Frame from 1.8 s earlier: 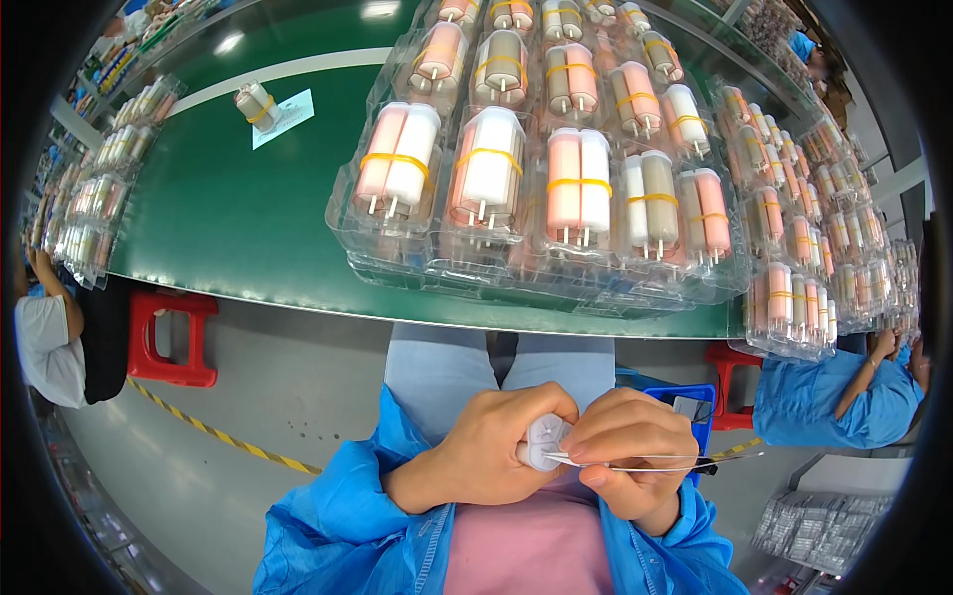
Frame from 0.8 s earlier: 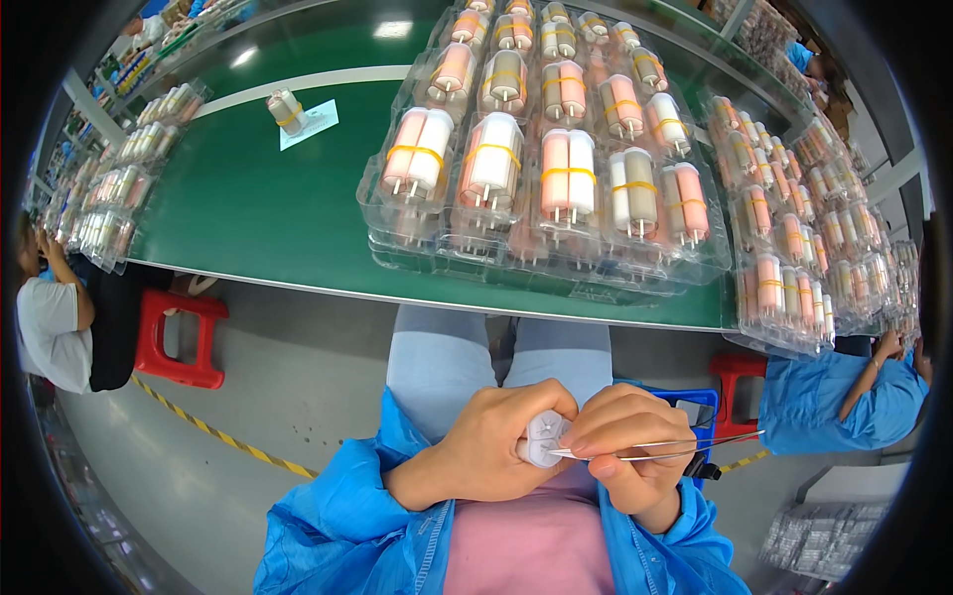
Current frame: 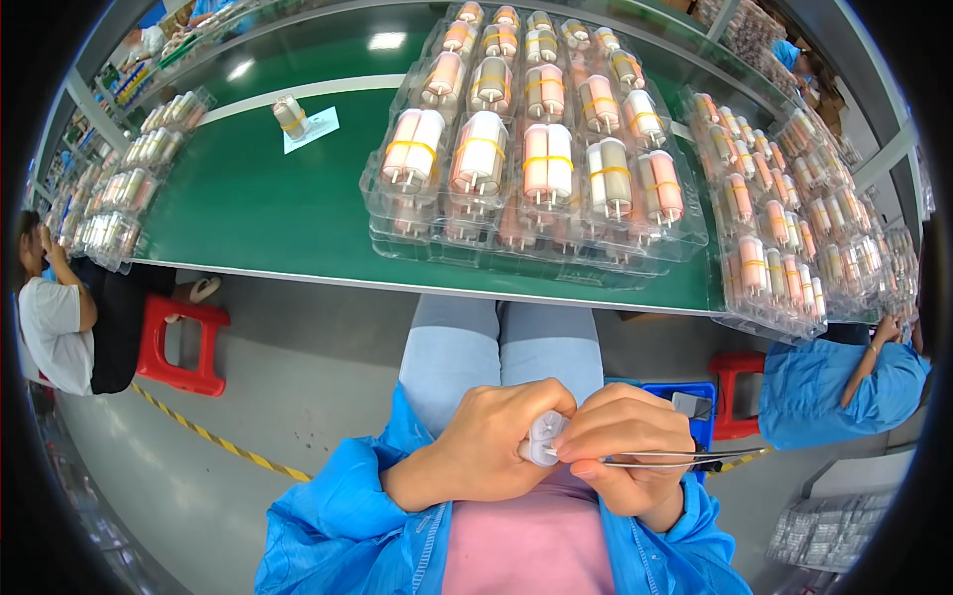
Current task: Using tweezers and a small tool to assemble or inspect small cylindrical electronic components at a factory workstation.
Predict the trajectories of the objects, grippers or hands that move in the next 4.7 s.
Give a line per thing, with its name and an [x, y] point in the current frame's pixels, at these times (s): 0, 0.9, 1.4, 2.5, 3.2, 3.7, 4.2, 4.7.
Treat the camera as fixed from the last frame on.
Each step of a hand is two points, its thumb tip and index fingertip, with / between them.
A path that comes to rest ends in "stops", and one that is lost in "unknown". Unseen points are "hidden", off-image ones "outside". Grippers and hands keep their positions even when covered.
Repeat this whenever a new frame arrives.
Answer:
bundle of white-capped cylindrical components: [545, 439] [534, 410] [539, 410] [542, 412] [541, 405] stops
metal tweezers with white tips: [655, 460] [641, 385] [637, 379] [644, 393] [653, 366] [645, 382] stops
left hand: [571, 446]/[566, 421] [568, 423]/[560, 390] [577, 429]/[558, 396] [559, 409]/[552, 384] [575, 415]/[560, 383] stops
right hand: [561, 465]/[566, 447] [563, 410]/[564, 384] [563, 403]/[562, 377] [553, 400]/[555, 383] [587, 394]/[587, 364] [573, 403]/[577, 370] [560, 410]/[565, 385] [561, 404]/[566, 388]

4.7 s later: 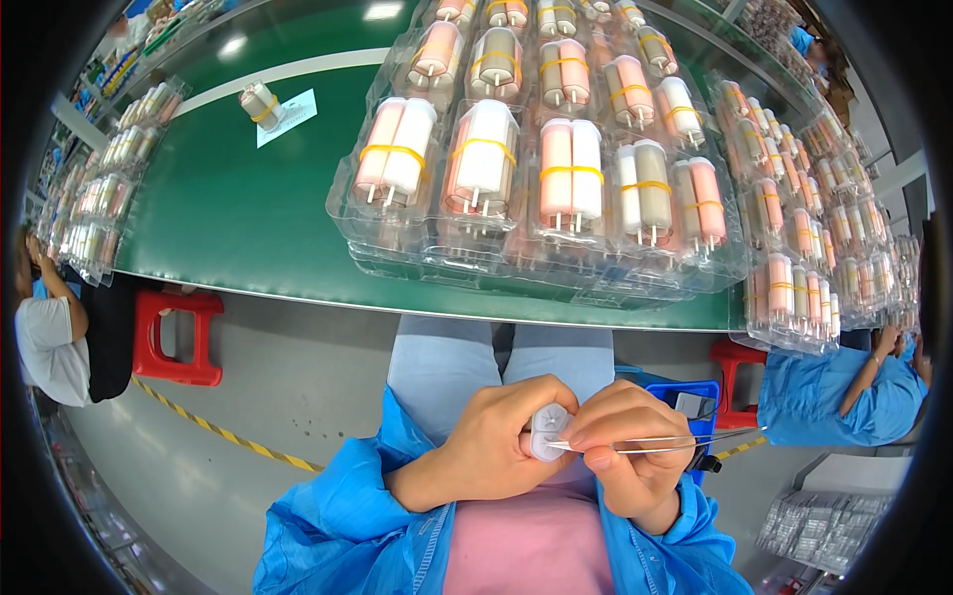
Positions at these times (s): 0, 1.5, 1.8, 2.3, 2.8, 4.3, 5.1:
metal tweezers with white tips: [657, 443] [655, 456] [657, 452] [660, 445] [659, 435] [657, 435] [702, 431]
left hand: [580, 447]/[570, 416] [567, 438]/[562, 416] [562, 432]/[559, 413] [576, 444]/[566, 420] [580, 445]/[571, 423] [574, 448]/[565, 426] [570, 441]/[563, 424]
right hand: [570, 455]/[576, 439] [560, 461]/[568, 446] [554, 460]/[564, 438] [581, 461]/[586, 433] [576, 446]/[585, 421] [568, 440]/[575, 428] [639, 431]/[640, 408]

